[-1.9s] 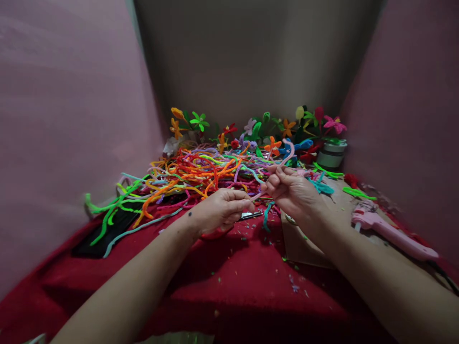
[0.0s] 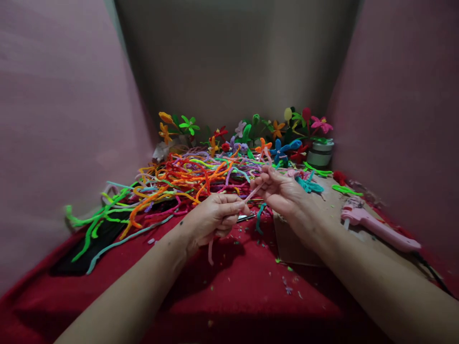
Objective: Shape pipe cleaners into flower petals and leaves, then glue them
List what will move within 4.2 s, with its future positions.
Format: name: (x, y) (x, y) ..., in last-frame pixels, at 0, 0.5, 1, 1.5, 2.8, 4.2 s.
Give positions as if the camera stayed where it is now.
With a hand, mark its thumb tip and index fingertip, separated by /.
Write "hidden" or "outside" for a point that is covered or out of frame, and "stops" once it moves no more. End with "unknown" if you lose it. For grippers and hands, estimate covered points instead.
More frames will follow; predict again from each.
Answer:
light pink pipe cleaner: (248, 199) (256, 206) (241, 188) (261, 184) (237, 192) (241, 188)
left hand: (247, 205)/(247, 214) (251, 212)/(251, 222) (240, 198)/(245, 204) (246, 205)/(246, 215) (241, 197)/(246, 194) (235, 188)/(237, 187)
right hand: (265, 171)/(268, 170) (279, 163)/(283, 162) (278, 156)/(270, 161) (265, 170)/(264, 168) (253, 183)/(248, 179) (249, 184)/(243, 184)

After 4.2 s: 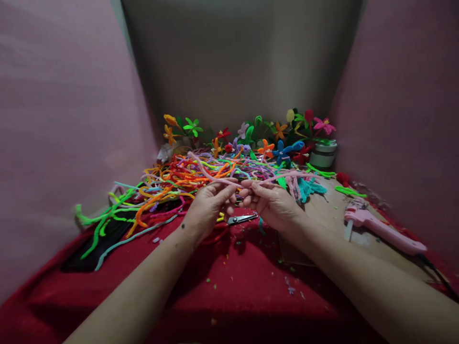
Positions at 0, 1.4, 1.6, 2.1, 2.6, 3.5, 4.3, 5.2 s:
light pink pipe cleaner: (244, 188) (241, 196) (240, 196) (240, 188) (230, 205) (228, 208) (238, 199) (243, 193)
left hand: (237, 188)/(240, 187) (241, 193)/(240, 199) (242, 195)/(241, 198) (246, 201)/(243, 206) (219, 179)/(217, 178) (204, 165)/(204, 169) (240, 194)/(236, 197) (247, 197)/(243, 199)
right hand: (252, 184)/(246, 185) (243, 192)/(241, 201) (239, 198)/(241, 205) (236, 206)/(242, 215) (233, 230)/(241, 236) (233, 228)/(242, 232) (240, 203)/(242, 209) (243, 202)/(243, 210)

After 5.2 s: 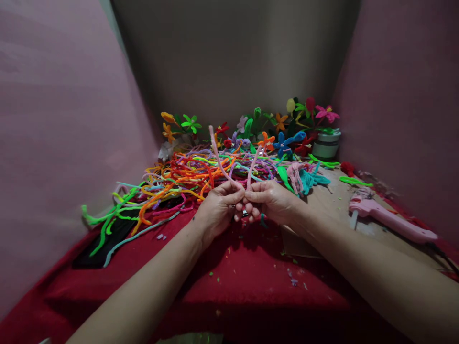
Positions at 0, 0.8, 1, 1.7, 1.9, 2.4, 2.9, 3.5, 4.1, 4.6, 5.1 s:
light pink pipe cleaner: (242, 187) (236, 181) (232, 179) (227, 173) (226, 172) (219, 184) (221, 186) (230, 181) (231, 181) (233, 182) (234, 183)
left hand: (246, 191)/(242, 194) (248, 195)/(246, 195) (247, 192)/(242, 193) (244, 187)/(243, 193) (244, 188)/(241, 193) (218, 172)/(215, 175) (217, 175)/(215, 183) (225, 175)/(227, 177) (240, 190)/(236, 195) (243, 191)/(238, 197) (244, 190)/(239, 194)
right hand: (242, 197)/(244, 204) (245, 205)/(240, 210) (244, 199)/(239, 204) (241, 198)/(245, 203) (240, 197)/(245, 201) (236, 206)/(241, 210) (236, 207)/(240, 210) (238, 197)/(246, 204) stops

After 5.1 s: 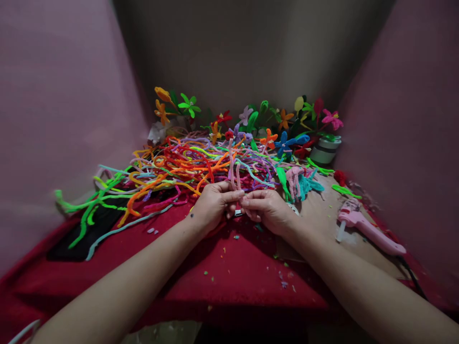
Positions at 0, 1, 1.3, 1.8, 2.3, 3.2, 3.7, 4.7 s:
light pink pipe cleaner: (236, 184) (241, 186) (242, 187) (247, 191) (235, 199) (236, 195) (241, 190) (234, 194)
left hand: (246, 193)/(240, 196) (243, 196)/(243, 194) (238, 200)/(244, 201) (235, 206)/(234, 209) (242, 202)/(235, 207) (246, 201)/(244, 203) (244, 202)/(240, 208) (233, 192)/(229, 203)

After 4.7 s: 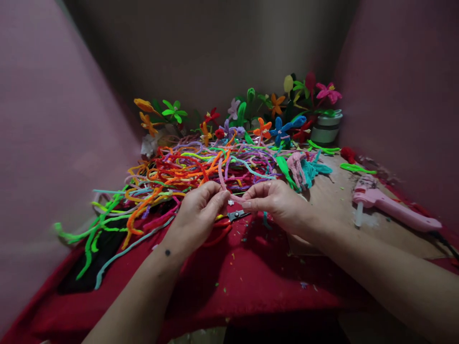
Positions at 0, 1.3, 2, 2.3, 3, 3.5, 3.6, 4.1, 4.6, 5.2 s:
light pink pipe cleaner: (231, 196) (235, 191) (236, 195) (238, 201) (239, 199) (243, 217) (243, 217) (239, 210) (240, 205) (242, 214)
left hand: (229, 193)/(227, 206) (233, 197)/(236, 196) (236, 205)/(237, 214) (235, 202)/(235, 211) (236, 199)/(239, 205) (241, 199)/(238, 202) (241, 198)/(236, 203) (233, 195)/(232, 201) (241, 197)/(242, 204) (242, 194)/(242, 204)
right hand: (239, 205)/(243, 207) (237, 200)/(241, 208) (248, 198)/(240, 198) (243, 200)/(246, 211) (241, 205)/(244, 217) (243, 209)/(243, 219) (242, 210)/(242, 221) (235, 212)/(239, 225) (235, 207)/(241, 224) (239, 212)/(242, 222)

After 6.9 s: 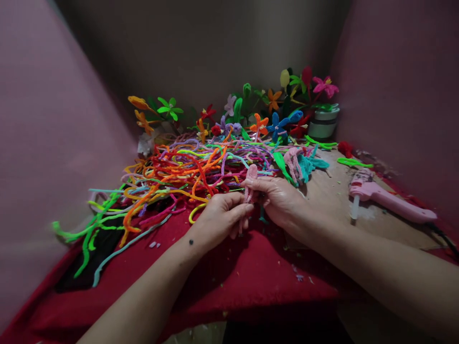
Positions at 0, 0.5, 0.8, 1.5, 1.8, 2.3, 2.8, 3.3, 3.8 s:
light pink pipe cleaner: (250, 184) (254, 185) (252, 184) (244, 185) (242, 184) (236, 186) (239, 185) (245, 185) (240, 186)
left hand: (255, 205)/(251, 215) (247, 210)/(259, 206) (249, 212)/(263, 208) (235, 198)/(240, 194) (236, 199)/(233, 201) (238, 199)/(235, 198) (238, 199)/(236, 193) (235, 200)/(240, 195) (238, 201)/(242, 192)
right hand: (247, 182)/(252, 192) (250, 180)/(256, 178) (248, 182)/(250, 184) (243, 191)/(245, 199) (242, 192)/(241, 203) (238, 192)/(227, 195) (242, 193)/(229, 194) (245, 187)/(239, 195) (242, 199)/(239, 203)

